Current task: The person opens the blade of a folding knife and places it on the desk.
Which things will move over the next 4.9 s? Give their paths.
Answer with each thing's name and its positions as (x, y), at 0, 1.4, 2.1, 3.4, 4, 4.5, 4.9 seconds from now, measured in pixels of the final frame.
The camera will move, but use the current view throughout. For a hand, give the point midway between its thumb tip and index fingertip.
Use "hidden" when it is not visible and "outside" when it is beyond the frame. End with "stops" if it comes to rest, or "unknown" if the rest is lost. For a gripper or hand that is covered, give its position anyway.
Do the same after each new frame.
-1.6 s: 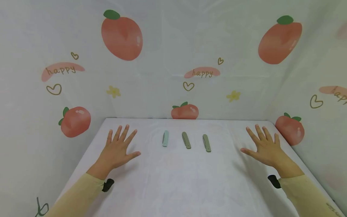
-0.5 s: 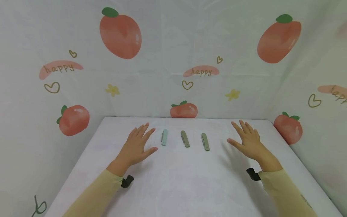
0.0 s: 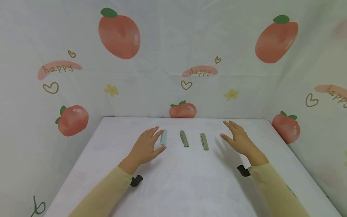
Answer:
olive green folding knife: (204, 141) (204, 141) (204, 141) (204, 142) (204, 143) (203, 146) (200, 150)
left hand: (162, 139) (183, 142) (189, 142) (202, 151) (200, 152) (200, 154) (198, 152)
right hand: (222, 129) (206, 132) (201, 136) (203, 138) (204, 136) (203, 140) (201, 141)

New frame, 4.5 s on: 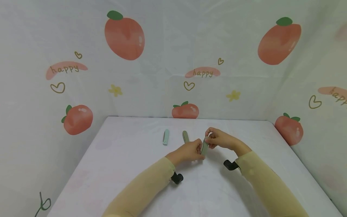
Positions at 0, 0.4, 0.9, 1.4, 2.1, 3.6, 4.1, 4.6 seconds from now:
olive green folding knife: (205, 146) (202, 150) (201, 153) (201, 152) (201, 151) (196, 154) (196, 152) (197, 156)
left hand: (202, 155) (200, 152) (200, 150) (199, 149) (197, 148) (185, 142) (182, 143) (184, 149)
right hand: (205, 140) (203, 141) (203, 142) (203, 143) (204, 143) (207, 146) (208, 147) (206, 149)

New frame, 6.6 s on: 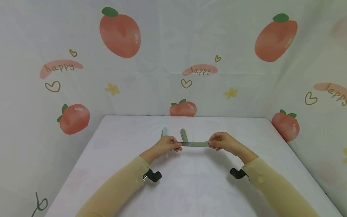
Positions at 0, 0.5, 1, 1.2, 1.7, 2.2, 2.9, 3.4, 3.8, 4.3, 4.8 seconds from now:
olive green folding knife: (195, 144) (196, 151) (198, 152) (199, 152) (203, 154) (207, 156) stops
left hand: (179, 147) (179, 153) (181, 154) (181, 154) (180, 148) (179, 140) (181, 135) (182, 134) (183, 138) (183, 141) (183, 142)
right hand: (209, 144) (210, 151) (212, 153) (214, 154) (219, 155) (222, 157) (225, 157) (226, 154) (224, 152) (216, 147) (206, 140)

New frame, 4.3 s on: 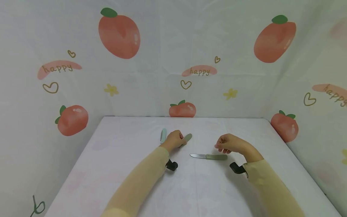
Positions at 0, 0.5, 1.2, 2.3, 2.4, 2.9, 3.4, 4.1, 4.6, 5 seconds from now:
olive green folding knife: (186, 139) (186, 140) (190, 141) (190, 149) (190, 149) (189, 149) (190, 147) (189, 145) (189, 148) (188, 153)
left hand: (183, 142) (182, 143) (187, 144) (188, 149) (188, 149) (188, 148) (186, 146) (178, 140) (177, 140) (176, 143)
right hand: (216, 148) (205, 141) (197, 136) (191, 141) (191, 141) (191, 141) (193, 139) (199, 139) (198, 141) (197, 144)

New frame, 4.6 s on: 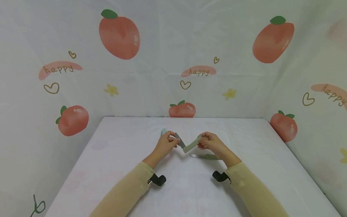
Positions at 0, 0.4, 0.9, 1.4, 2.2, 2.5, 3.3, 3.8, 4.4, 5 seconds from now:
olive green folding knife: (188, 148) (187, 152) (187, 155) (186, 144) (186, 135) (185, 137) (187, 142) (187, 145) (188, 145) (189, 147)
left hand: (177, 140) (176, 143) (174, 145) (170, 139) (168, 136) (169, 137) (171, 144) (171, 147) (172, 146) (165, 138)
right hand: (197, 140) (196, 144) (195, 147) (198, 140) (200, 135) (200, 137) (202, 143) (202, 145) stops

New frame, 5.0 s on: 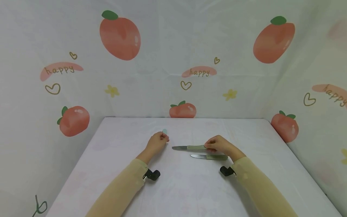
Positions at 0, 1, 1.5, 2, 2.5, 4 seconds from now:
light blue folding knife: (165, 131) (165, 131) (164, 137) (164, 137) (165, 139) (176, 151)
left hand: (166, 139) (161, 133) (161, 135) (161, 138) (163, 140) (176, 148)
right hand: (204, 148) (206, 149) (206, 146) (201, 144) (195, 143) (178, 140)

